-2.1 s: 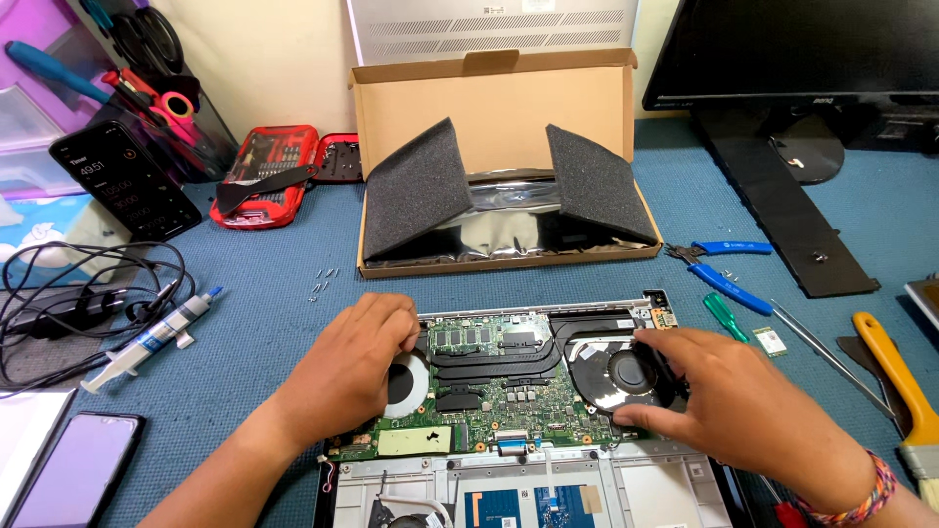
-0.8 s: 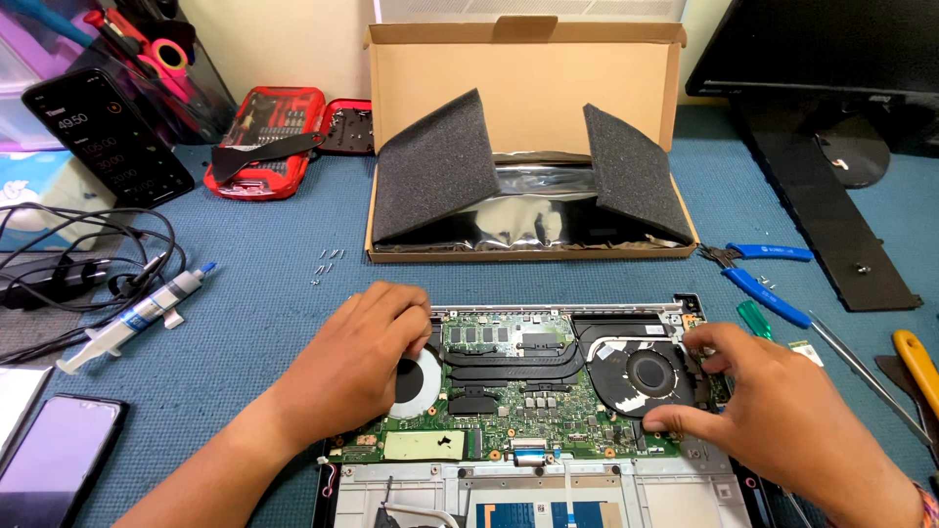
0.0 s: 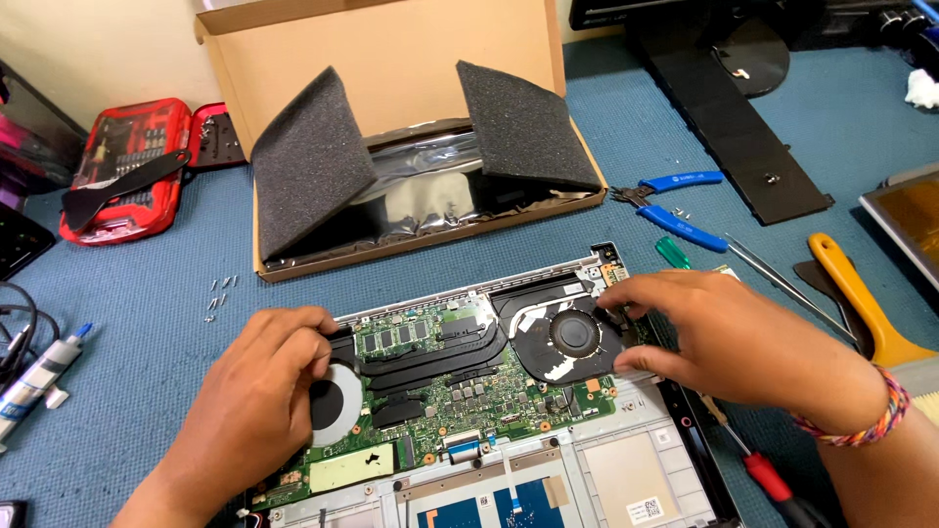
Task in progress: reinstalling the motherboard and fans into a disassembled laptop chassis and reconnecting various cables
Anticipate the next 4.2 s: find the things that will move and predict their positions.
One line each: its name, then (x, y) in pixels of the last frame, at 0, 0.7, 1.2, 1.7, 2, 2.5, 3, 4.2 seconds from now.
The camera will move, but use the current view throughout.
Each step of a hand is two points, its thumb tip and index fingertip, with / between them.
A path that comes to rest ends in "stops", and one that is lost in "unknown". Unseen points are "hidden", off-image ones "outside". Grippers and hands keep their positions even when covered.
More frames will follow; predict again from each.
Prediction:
left hand: (298, 366)/(309, 376) (302, 363)/(312, 373) (307, 363)/(323, 374) (459, 414)/(461, 382) (583, 378)/(576, 310) (574, 377)/(577, 312) (560, 390)/(547, 383) (551, 403)/(568, 376)
right hand: (621, 369)/(605, 305) (613, 376)/(599, 341) (623, 368)/(623, 332) (656, 358)/(676, 337) (607, 377)/(627, 353) (640, 417)/(609, 350) (596, 383)/(584, 350) (688, 334)/(669, 261)

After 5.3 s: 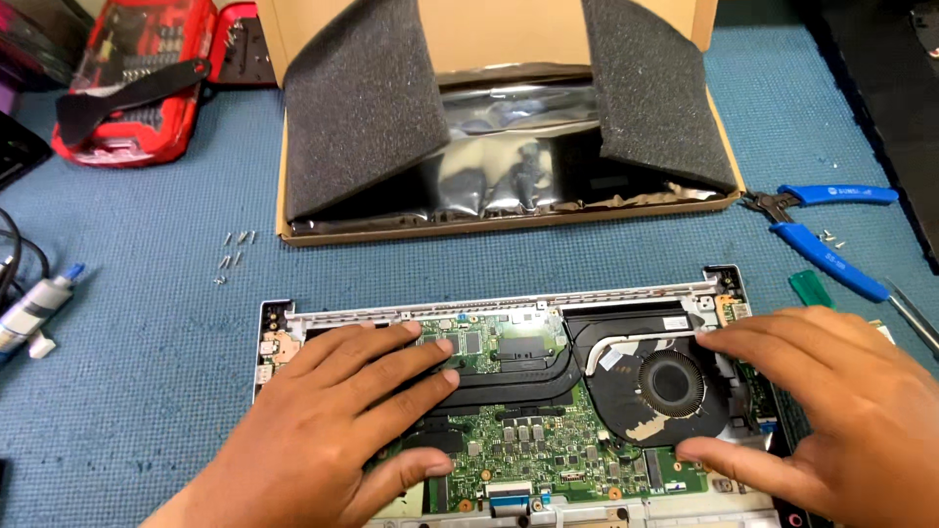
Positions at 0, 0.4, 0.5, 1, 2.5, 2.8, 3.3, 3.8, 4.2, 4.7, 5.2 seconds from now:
large black laptop cooling fan: (657, 390) (654, 387) (652, 384) (645, 381) (646, 383) (647, 386) (665, 353) (652, 369) (642, 386) (639, 389) (640, 396)
left hand: (452, 464)/(454, 379) (442, 488)/(450, 379) (443, 494)/(451, 378) (457, 511)/(460, 396) (472, 501)/(431, 413) (465, 509)/(435, 402) outside/(316, 287) outside/(437, 402) outside/(489, 439) (487, 518)/(490, 409) (472, 407)/(462, 369)
right hand: (677, 453)/(700, 341) (676, 454)/(692, 326) (676, 454)/(708, 301) (672, 448)/(685, 341) (678, 455)/(713, 331) (677, 455)/(711, 335) (755, 288)/(722, 300) (684, 439)/(712, 315) (696, 449)/(705, 333) (693, 455)/(699, 319) (707, 451)/(704, 382)

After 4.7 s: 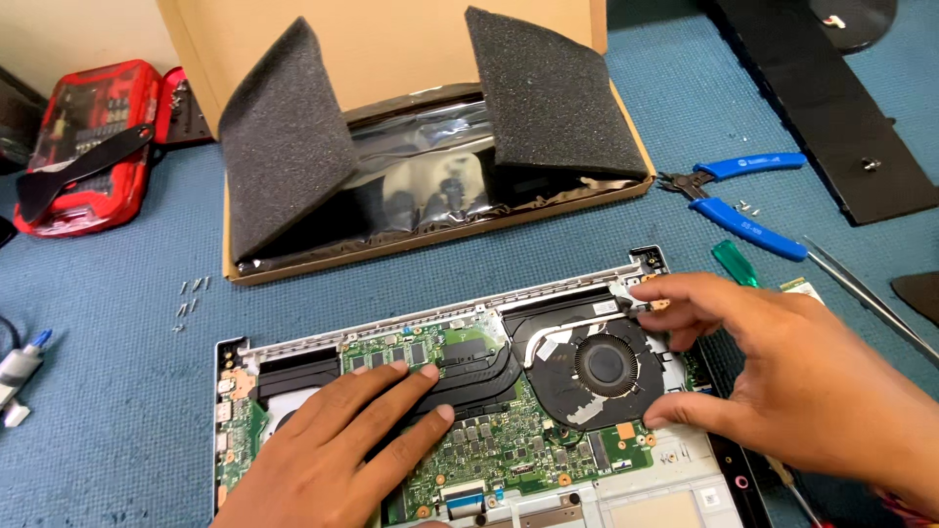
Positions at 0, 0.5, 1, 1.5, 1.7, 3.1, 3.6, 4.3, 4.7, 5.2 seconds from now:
left hand: (450, 513)/(446, 409) (441, 412)/(425, 377) (445, 421)/(424, 385) (447, 425)/(452, 402) (445, 431)/(452, 406) (437, 442)/(454, 415) (432, 442)/(453, 410) (431, 450)/(453, 410) (431, 455)/(450, 416) (435, 476)/(444, 415)
right hand: (652, 428)/(639, 297) (658, 421)/(649, 356) (651, 465)/(613, 388) (625, 465)/(588, 428) (596, 475)/(550, 404) (615, 471)/(568, 405) (589, 423)/(591, 414) (576, 440)/(563, 427) (575, 442)/(569, 430) (594, 445)/(610, 363)

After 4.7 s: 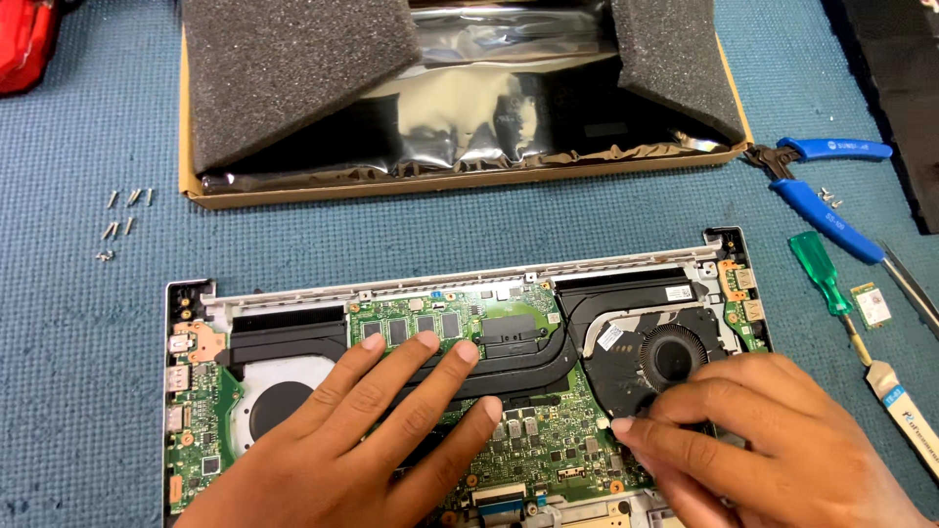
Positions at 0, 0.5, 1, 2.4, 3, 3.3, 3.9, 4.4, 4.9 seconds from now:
left hand: (459, 454)/(488, 411) (465, 483)/(479, 409) outside/(602, 451) outside/(604, 449) outside/(592, 448) (579, 474)/(585, 447) (552, 511)/(577, 417) outside/(565, 423) outside/(581, 427)
right hand: (632, 451)/(626, 436) (643, 450)/(691, 366) (630, 450)/(639, 319) (620, 422)/(656, 286) (614, 429)/(647, 304) (621, 443)/(658, 307) (619, 434)/(637, 342) (626, 444)/(589, 391) (706, 378)/(741, 270)

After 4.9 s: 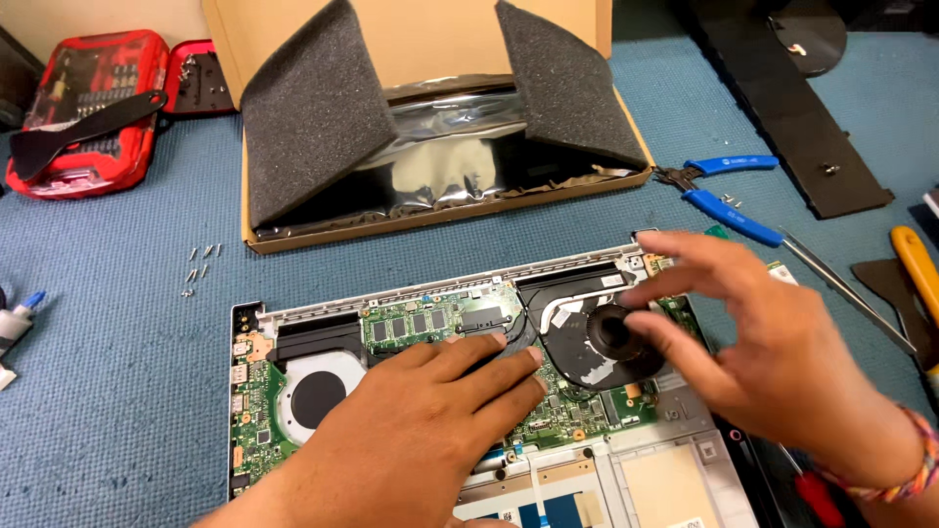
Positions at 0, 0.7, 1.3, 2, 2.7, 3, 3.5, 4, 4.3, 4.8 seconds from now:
small black and silver laptop cooling fan: hidden hidden hidden outside outside outside (334, 488) (319, 443) (323, 432) (316, 417)
left hand: (527, 527)/(544, 386) (526, 447)/(576, 399) outside/(577, 371) (428, 414)/(453, 273) (191, 357)/(185, 363) (167, 372)/(169, 335) (236, 371)/(251, 333) (257, 353)/(264, 339) (257, 355)/(255, 335) (243, 347)/(247, 322)
right hand: (634, 338)/(633, 250) (645, 356)/(629, 318) (672, 324)/(700, 301) (614, 372)/(584, 328) outside/(410, 489) outside/(377, 516) outside/(327, 477) (336, 505)/(333, 439) (333, 502)/(334, 427) (323, 476)/(325, 353)

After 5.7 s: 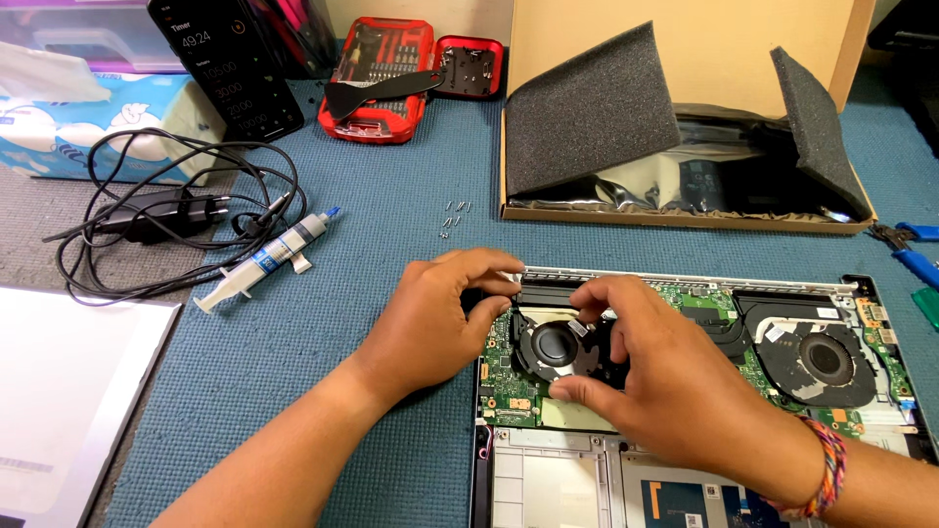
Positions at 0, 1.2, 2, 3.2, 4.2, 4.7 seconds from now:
left hand: (501, 301)/(522, 272) (577, 389)/(557, 381) (607, 454)/(592, 382) (621, 487)/(598, 371) (585, 411)/(585, 376) (583, 369)/(575, 388)
right hand: (558, 395)/(571, 314) (670, 397)/(661, 367) (650, 425)/(612, 371) (656, 411)/(620, 364) (622, 373)/(615, 348) (623, 381)/(615, 327)

